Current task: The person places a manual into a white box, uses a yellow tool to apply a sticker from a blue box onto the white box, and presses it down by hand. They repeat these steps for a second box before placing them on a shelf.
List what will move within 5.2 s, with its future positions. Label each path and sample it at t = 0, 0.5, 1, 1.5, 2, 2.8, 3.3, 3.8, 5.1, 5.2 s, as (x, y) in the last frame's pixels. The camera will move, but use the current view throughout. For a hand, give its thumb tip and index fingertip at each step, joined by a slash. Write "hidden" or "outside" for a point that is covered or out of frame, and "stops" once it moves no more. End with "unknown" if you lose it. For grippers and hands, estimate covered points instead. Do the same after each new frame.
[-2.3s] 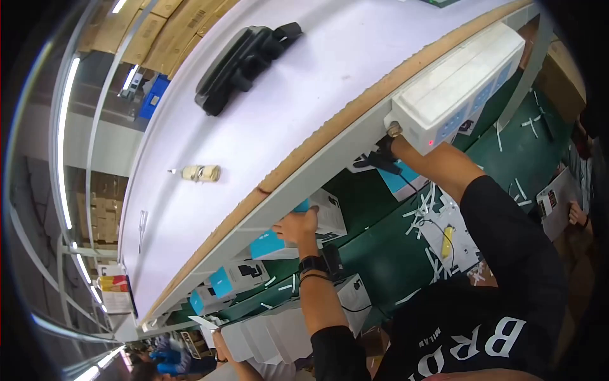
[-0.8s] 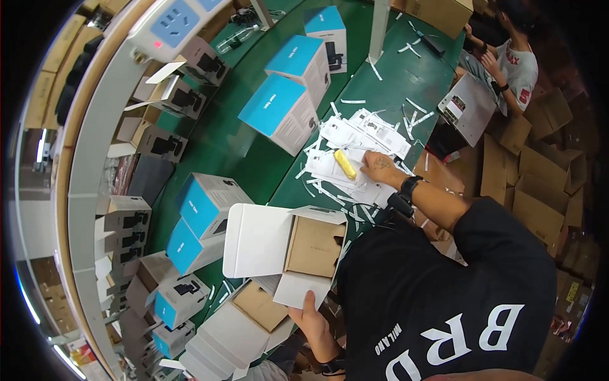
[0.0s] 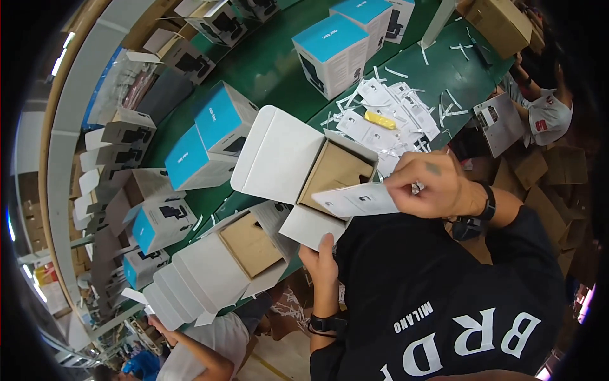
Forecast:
white product box with blue lid: (322, 181) (305, 195) (307, 186) (307, 187) (315, 188) (325, 190) (316, 191) (310, 171) (311, 179) (311, 179)
yellow utility knife: (380, 120) (380, 120) (380, 120) (380, 120) (368, 121) (385, 129) (355, 139) (386, 134) (454, 146) (453, 131)
white paper manual: (354, 200) (315, 205) hidden hidden hidden hidden hidden hidden hidden hidden
left hand: (324, 234)/(316, 224) (334, 239)/(319, 226) (313, 240)/(294, 223) (354, 206)/(322, 174) (358, 207)/(330, 174) (356, 215)/(334, 179) (356, 213)/(333, 177) (340, 186)/(333, 176) (364, 192)/(364, 189) (359, 191)/(361, 186)
right hand: (393, 189)/(392, 183) (306, 190)/(297, 181) (352, 200)/(361, 189) (340, 178)/(333, 159) (372, 129)/(369, 120) (385, 147)/(373, 131) (355, 159)/(346, 150) (365, 180)/(353, 168) (424, 182)/(414, 159) (429, 170)/(417, 146)

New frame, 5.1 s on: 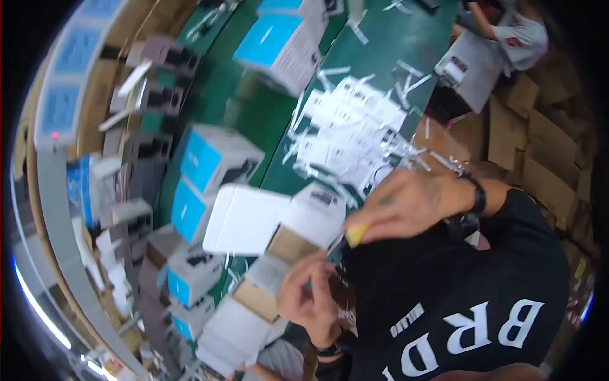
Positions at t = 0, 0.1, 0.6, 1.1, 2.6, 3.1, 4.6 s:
white product box with blue lid: (295, 229) (295, 229) (295, 229) (295, 229) (291, 242) stops
yellow utility knife: (357, 233) (353, 211) (341, 241) (291, 244) (295, 250) (279, 236) (249, 299)
left hand: (317, 267)/(317, 265) (312, 270)/(311, 267) (333, 284)/(338, 284) (311, 314)/(292, 313) (338, 249)/(296, 242) (338, 252)/(297, 246) (316, 276)/(312, 269)
right hand: (365, 239)/(345, 227) (365, 228)/(341, 215) (358, 243)/(336, 234) (314, 239)/(295, 231) (324, 230)/(308, 230) (302, 229)/(297, 221) (283, 270)/(270, 268)

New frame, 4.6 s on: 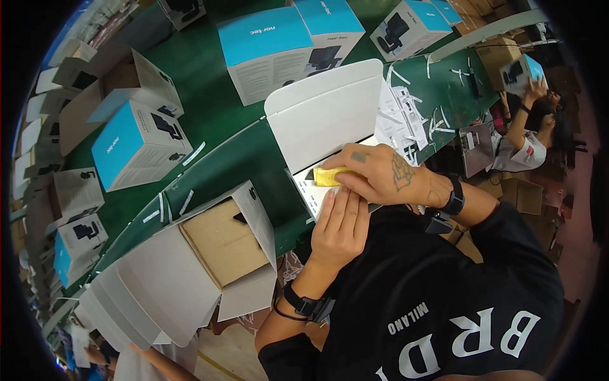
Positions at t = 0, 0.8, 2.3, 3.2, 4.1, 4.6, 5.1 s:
white product box with blue lid: (328, 160) (322, 158) (357, 220) (365, 197) (364, 202) (348, 208) (341, 221)
yellow utility knife: (328, 176) (313, 196) (366, 180) (392, 216) (402, 220) (373, 225) (391, 208)
left hand: (362, 209)/(359, 198) (353, 217)/(352, 210) (339, 225)/(321, 198) (356, 223)/(336, 200) (349, 217)/(340, 199) (352, 216)/(341, 200) (363, 215)/(357, 200)
right hand: (340, 177)/(327, 164) (315, 211)/(300, 188) (364, 205)/(359, 191) (402, 227)/(398, 210) (403, 222)/(410, 210) (386, 221)/(395, 211) (394, 216)/(398, 207)

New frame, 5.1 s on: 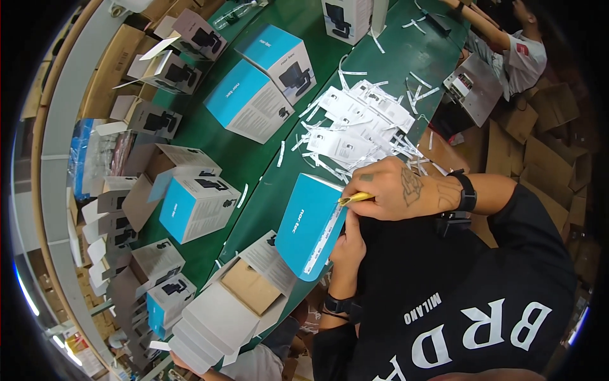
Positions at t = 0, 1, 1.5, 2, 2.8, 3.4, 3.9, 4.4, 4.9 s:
white product box with blue lid: (312, 224) (308, 220) (314, 218) (307, 237) (311, 232) (314, 228) (322, 224) (324, 221) (322, 217)
yellow utility knife: (357, 198) (380, 195) (373, 144) (368, 119) stops
white adhesive backing strip: (324, 238) (341, 250) hidden hidden hidden hidden hidden hidden hidden
left hand: (346, 210)/(337, 200) (346, 216)/(342, 208) (337, 217)/(332, 202) (349, 245)/(327, 231) (332, 273)/(294, 269) (335, 259)/(320, 243) (343, 259)/(318, 235) (344, 251)/(314, 239) (340, 249)/(290, 220)
right hand: (354, 204)/(353, 196) (384, 227)/(384, 223) (347, 126)/(351, 97) (328, 240)/(300, 213) (350, 238)/(327, 221) (360, 236)/(338, 222) (364, 229)/(342, 222) (349, 246)/(326, 239) (344, 253)/(315, 244)

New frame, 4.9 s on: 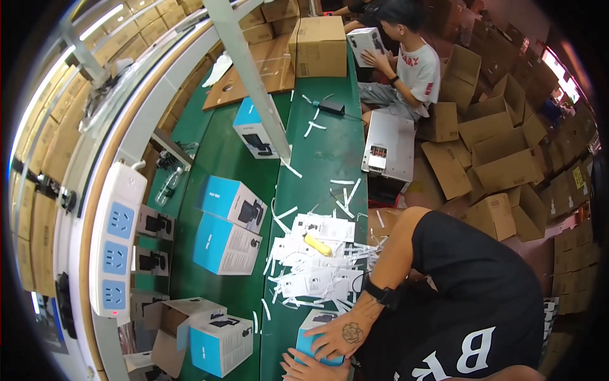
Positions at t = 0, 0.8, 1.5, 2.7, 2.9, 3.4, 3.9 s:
white product box with blue lid: (321, 338) (325, 345) (214, 291) (208, 273) stops
white product box with blue lid: (176, 326) (176, 326) (176, 326) outside (299, 364) (301, 366) (304, 367)
white paper manual: hidden hidden hidden hidden (300, 290) (293, 270) outside
left hand: (345, 354)/(296, 354) (342, 351)/(298, 348) (182, 360)/(190, 369) outside outside outside outside
right hand: (350, 355)/(324, 362) (354, 338)/(325, 349) (248, 290)/(212, 278) (303, 349)/(278, 339) (325, 305)/(310, 294) (317, 273)/(315, 264) (356, 375)/(327, 380)

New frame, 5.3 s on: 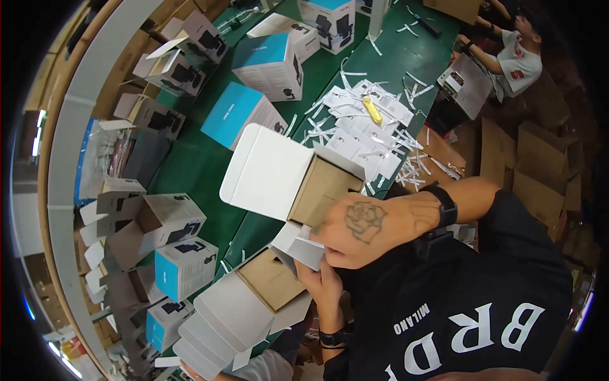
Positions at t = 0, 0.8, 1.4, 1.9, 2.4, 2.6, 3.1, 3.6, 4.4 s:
white product box with blue lid: (312, 190) (323, 164) (319, 162) (330, 177) (313, 211) (313, 206) (309, 211) (304, 215) (302, 217)
yellow utility knife: (372, 110) (372, 110) (361, 109) (357, 109) (368, 196) (359, 192) (367, 187) (362, 182) (391, 130)
left hand: (323, 254)/(313, 241) (323, 224)/(290, 208) (361, 193)/(318, 164) (349, 226)/(328, 185) (352, 241)/(325, 207) (352, 243)/(324, 207) (352, 238)/(328, 206) (349, 240)/(323, 210) (348, 231)/(319, 210)
right hand: (326, 259)/(325, 237) (329, 175)/(330, 135) (365, 109)/(373, 101) (366, 116)/(366, 112) (367, 208)/(362, 194) (358, 200)/(353, 189) (359, 194)/(354, 187) (355, 192)/(345, 185) (365, 150)/(363, 149)

